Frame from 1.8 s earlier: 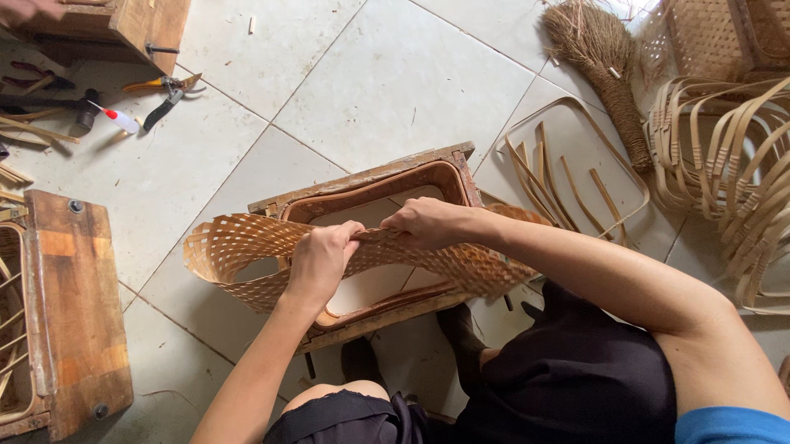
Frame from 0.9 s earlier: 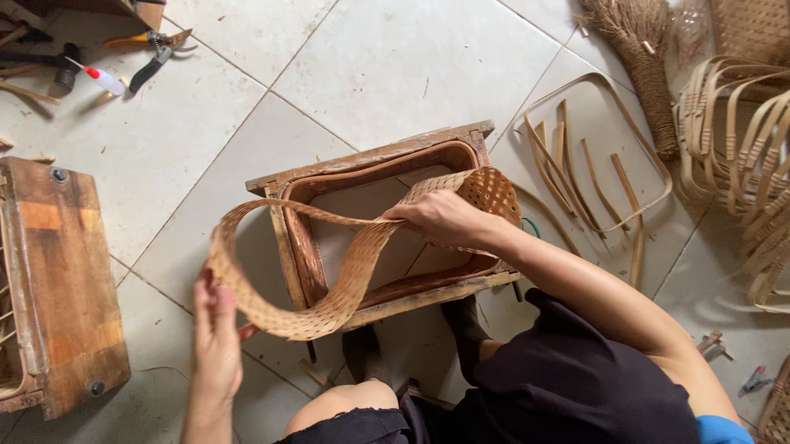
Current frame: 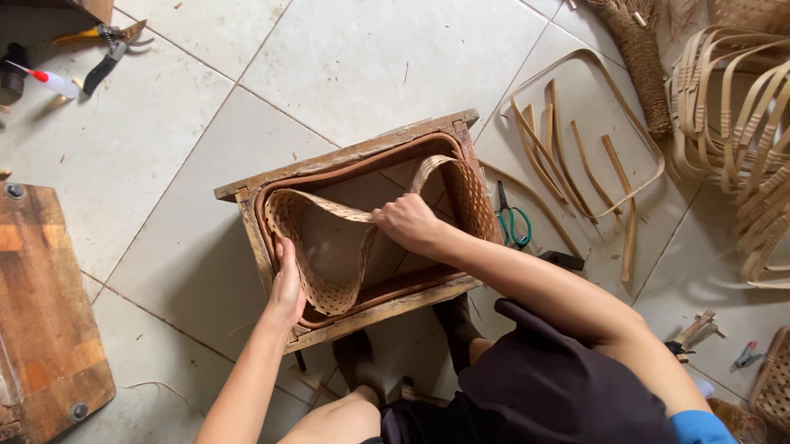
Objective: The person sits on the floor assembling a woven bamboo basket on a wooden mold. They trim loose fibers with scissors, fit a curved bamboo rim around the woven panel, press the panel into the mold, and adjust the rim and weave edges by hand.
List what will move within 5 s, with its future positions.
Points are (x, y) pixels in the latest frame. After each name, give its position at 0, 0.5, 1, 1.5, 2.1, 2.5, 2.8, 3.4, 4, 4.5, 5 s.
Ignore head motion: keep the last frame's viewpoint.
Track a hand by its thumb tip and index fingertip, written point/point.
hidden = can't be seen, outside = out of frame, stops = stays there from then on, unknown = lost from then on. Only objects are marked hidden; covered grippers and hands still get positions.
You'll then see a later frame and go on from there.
left hand: (287, 242)/(279, 241) (338, 248)/(316, 212) (350, 228)/(353, 214) (362, 235)/(366, 227) (374, 248)/(376, 230) (408, 278)/(413, 260) (324, 210)/(309, 177) (270, 206)/(254, 174) (330, 318)/(312, 295) (402, 281)/(405, 272) (371, 216)/(367, 221)
right hand: (380, 213)/(390, 215) (363, 217)/(370, 215) (444, 213)/(449, 177) (464, 221)/(458, 194) (458, 214)/(455, 187) (455, 217)/(452, 181) (386, 207)/(376, 172) (359, 197)/(355, 193) (414, 198)/(406, 184) (442, 162)/(449, 100) (445, 165)/(445, 100)

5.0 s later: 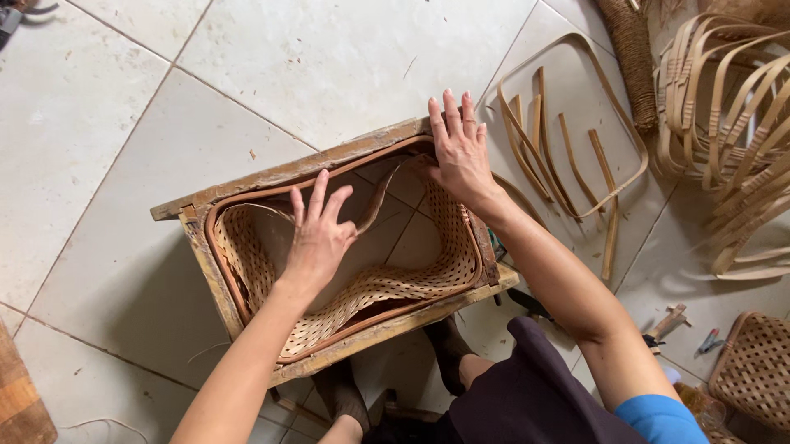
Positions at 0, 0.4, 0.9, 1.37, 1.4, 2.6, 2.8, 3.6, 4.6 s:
left hand: (351, 230)/(347, 236) (352, 242)/(346, 250) (347, 246)/(340, 256) (349, 230)/(347, 239) (349, 229)/(347, 239) (399, 350)/(389, 297) (397, 328)/(383, 298) (356, 296)/(375, 279) (354, 204)/(326, 138)
right hand: (431, 168)/(433, 96) (451, 154)/(433, 94) (430, 166)/(435, 156) (440, 153)/(443, 160) (439, 153)/(442, 160) (365, 292)/(354, 285) (371, 291)/(362, 281) (399, 307)/(400, 282) (348, 225)/(346, 212)

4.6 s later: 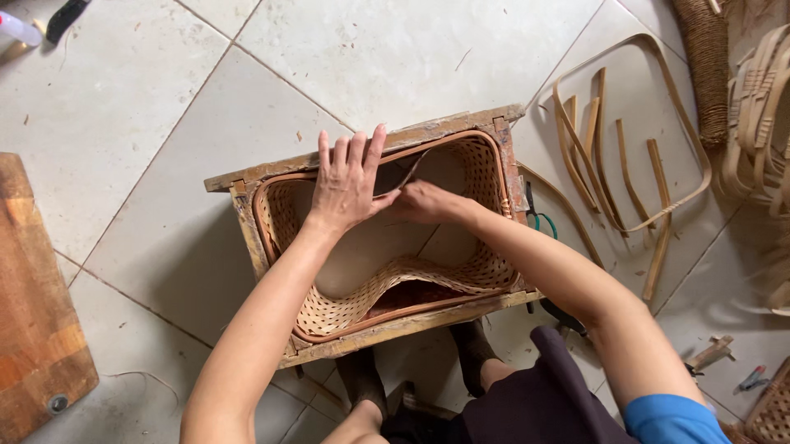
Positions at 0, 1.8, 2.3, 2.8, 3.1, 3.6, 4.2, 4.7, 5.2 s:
woven bamboo panel loop: (385, 234) (394, 222) (395, 230) (396, 239) (361, 252) (369, 250) (386, 245) (382, 248) (379, 249)
left hand: (395, 194)/(376, 125) (361, 182)/(338, 141) unknown

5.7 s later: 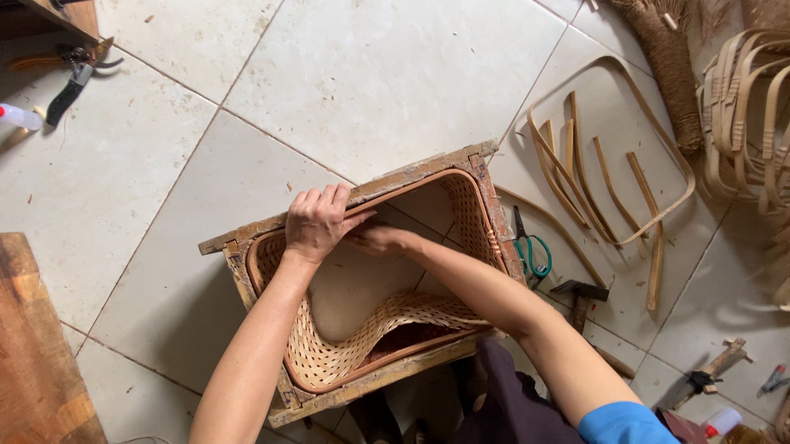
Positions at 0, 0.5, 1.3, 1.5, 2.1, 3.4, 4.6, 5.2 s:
woven bamboo panel loop: (380, 280) (375, 280) (379, 275) (384, 275) (377, 278) (375, 281) (374, 280) (363, 289)
left hand: (372, 215)/(340, 190) (373, 215)/(338, 194) (418, 382)/(410, 317) (420, 378)/(414, 325) (419, 376)/(410, 331) (418, 381)/(410, 345) (413, 382)/(410, 351) (411, 389)/(398, 358)
right hand: (334, 240)/(323, 239) (333, 236)/(320, 225) (389, 314)/(381, 317) (394, 316)/(386, 317) (392, 326)/(379, 331) (395, 343)/(383, 330) (364, 359)/(343, 352) (529, 179)/(524, 168)

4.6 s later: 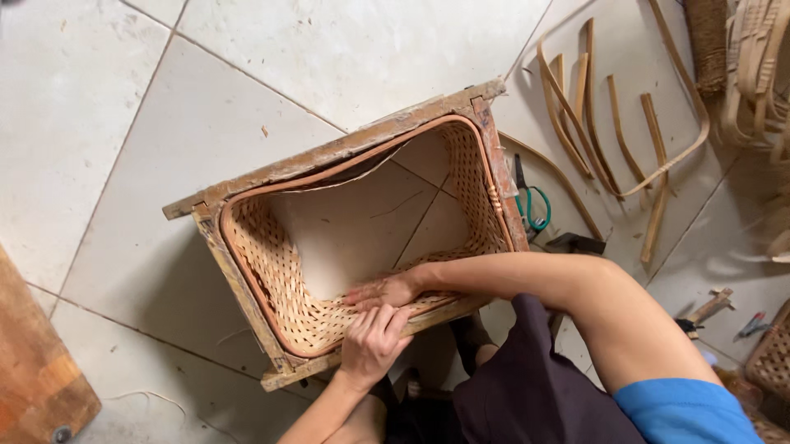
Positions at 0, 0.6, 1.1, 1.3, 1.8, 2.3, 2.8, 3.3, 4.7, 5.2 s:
woven bamboo panel loop: (365, 234) (353, 245) (369, 243) (369, 243) (369, 243) (369, 243) (369, 243) (369, 243) (369, 243) (369, 235)
rectangular bamboo rim hoop: (617, 89) (617, 89) (690, 7) (641, 52) (395, 191) (383, 237) (379, 229) (373, 225) stops
left hand: (407, 335)/(404, 306) (405, 341)/(392, 313) (435, 274)/(432, 235) (503, 273)/(520, 222) (438, 278)/(444, 264) (438, 282)/(441, 270) (432, 279)/(434, 273) (415, 274)/(416, 268) (336, 166)/(333, 198) (330, 286)/(318, 288)
right hand: (357, 314)/(336, 306) (537, 123)/(532, 110) (610, 136)/(617, 135) (488, 223)/(499, 211) (540, 66)/(496, 36) (406, 161)/(412, 153) (387, 149)/(403, 137) (429, 139)/(443, 134) (448, 212)/(431, 187) (398, 267)/(378, 254)

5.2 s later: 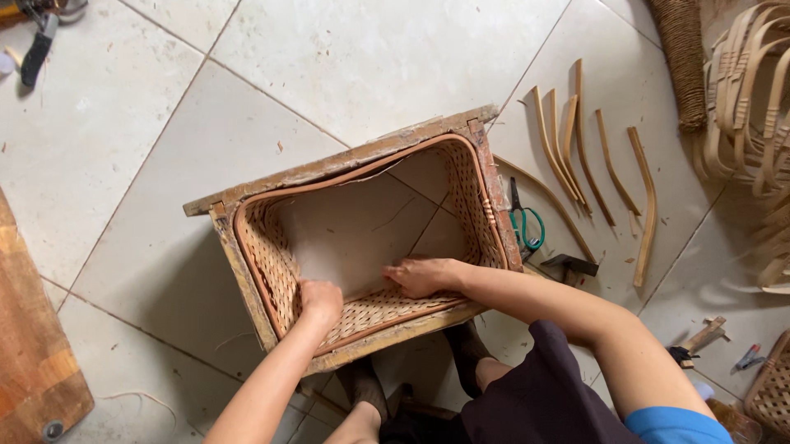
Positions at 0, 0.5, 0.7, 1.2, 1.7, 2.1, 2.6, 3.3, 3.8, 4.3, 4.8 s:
woven bamboo panel loop: (370, 242) (370, 243) (369, 242) (370, 249) (369, 251) (369, 245) (370, 248) (353, 244) (348, 233) (366, 237) (366, 237)
left hand: (330, 300)/(318, 302) (345, 296)/(356, 299) (369, 308)/(387, 300) (386, 332)/(384, 317) (382, 332)/(384, 319) (376, 325)/(373, 307) (333, 188)/(334, 178) (288, 204)/(286, 192) (285, 192)/(276, 177) (334, 252)/(327, 209) (350, 306)/(365, 287)
right hand: (397, 283)/(378, 270) (398, 288)/(392, 287) (408, 294)/(396, 297) (406, 331)/(393, 317) (414, 326)/(394, 314) (412, 331)/(392, 315) (368, 171)/(355, 158) (315, 187)/(315, 179) (300, 186)/(305, 181) (753, 279)/outside (720, 296)/(772, 289)

